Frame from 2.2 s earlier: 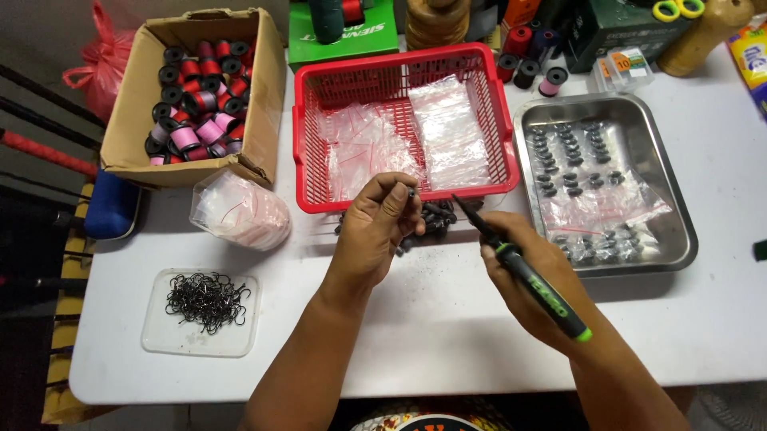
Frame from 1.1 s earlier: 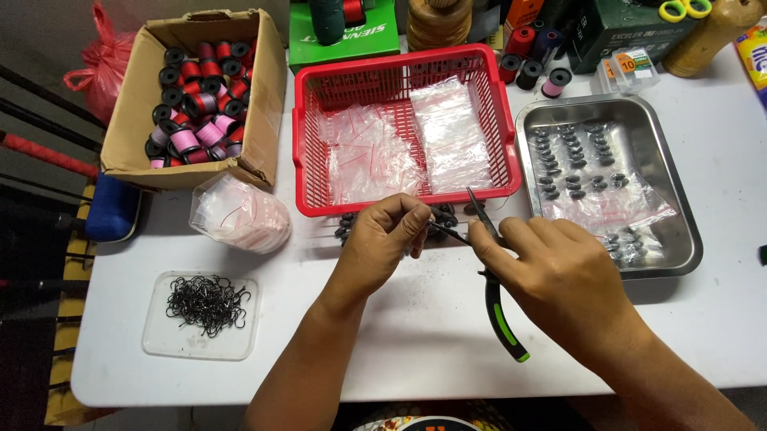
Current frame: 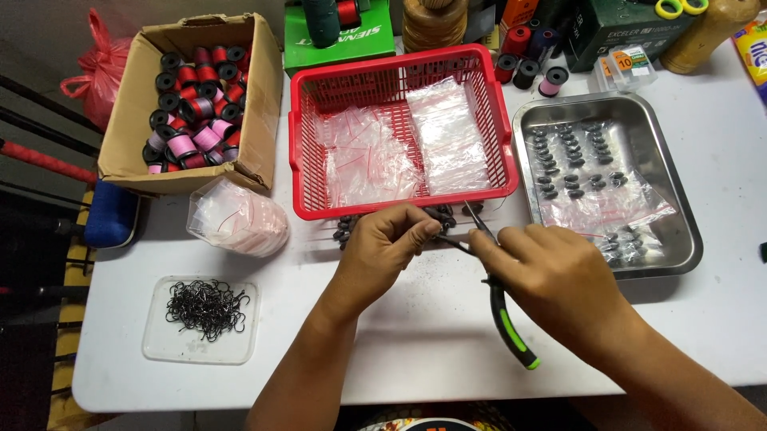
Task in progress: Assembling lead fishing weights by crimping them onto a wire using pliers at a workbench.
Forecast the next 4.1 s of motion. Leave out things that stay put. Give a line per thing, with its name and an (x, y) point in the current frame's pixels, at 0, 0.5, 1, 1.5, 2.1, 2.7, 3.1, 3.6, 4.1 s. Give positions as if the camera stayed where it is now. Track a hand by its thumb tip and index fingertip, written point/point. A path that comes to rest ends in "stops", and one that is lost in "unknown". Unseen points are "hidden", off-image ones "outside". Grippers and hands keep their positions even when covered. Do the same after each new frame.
green and black needle-nose pliers: (499, 277) (500, 279) (502, 283) (574, 247) (546, 228) (491, 263) (476, 260) (479, 262) (492, 269)
left hand: (435, 220)/(437, 232) (438, 225)/(439, 236) (443, 225)/(441, 242) (409, 202)/(416, 204) (415, 205)/(419, 206) (400, 192)/(411, 198) (408, 194)/(419, 203) (414, 199)/(419, 207) (425, 210)/(425, 205)
right hand: (492, 250)/(474, 237) (495, 256)/(473, 240) (490, 263)/(474, 244) (530, 232)/(515, 225) (508, 214)/(492, 209) (468, 250)/(462, 229) (470, 247)/(457, 222) (476, 241)/(453, 217) (462, 259)/(451, 243)

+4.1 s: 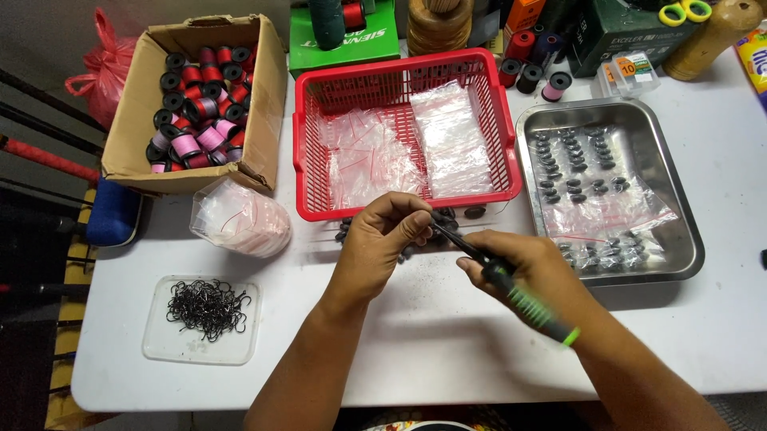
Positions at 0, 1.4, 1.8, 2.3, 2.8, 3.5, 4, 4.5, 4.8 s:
green and black needle-nose pliers: (495, 273) (507, 281) (521, 272) (519, 284) (519, 285) (517, 298) (513, 287) (508, 286) (521, 275)
left hand: (429, 212)/(429, 207) (448, 230)/(451, 229) (454, 240)/(460, 230) (457, 240)/(462, 234) (460, 247)/(466, 237) (455, 249)/(455, 232) (440, 220)/(448, 227) (447, 232)/(451, 232) (456, 240)/(460, 228)
right hand: (465, 262)/(454, 246) (483, 270)/(475, 254) (486, 275)/(472, 278) (481, 276)/(471, 273) (483, 277)/(472, 271) (486, 283)/(477, 269) (488, 273)/(480, 259) (494, 273)/(484, 253) (490, 280)/(476, 283)

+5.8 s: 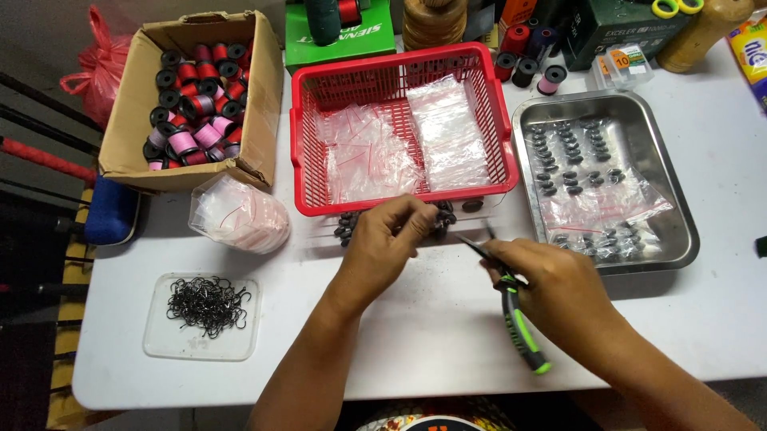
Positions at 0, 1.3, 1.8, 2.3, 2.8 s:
green and black needle-nose pliers: (507, 279) (472, 282) (472, 281) (479, 278) (479, 278)
small lead fishing weight: hidden (421, 205) (428, 210) (463, 228) (539, 253)
left hand: (434, 210)/(433, 228) (412, 201)/(426, 197) (423, 211)/(432, 208) (453, 228)/(458, 220) (477, 299)/(455, 285)
right hand: (495, 271)/(481, 253) (486, 278)/(478, 257) (476, 274)/(477, 254) (462, 234)/(464, 213) (530, 261)/(538, 248)

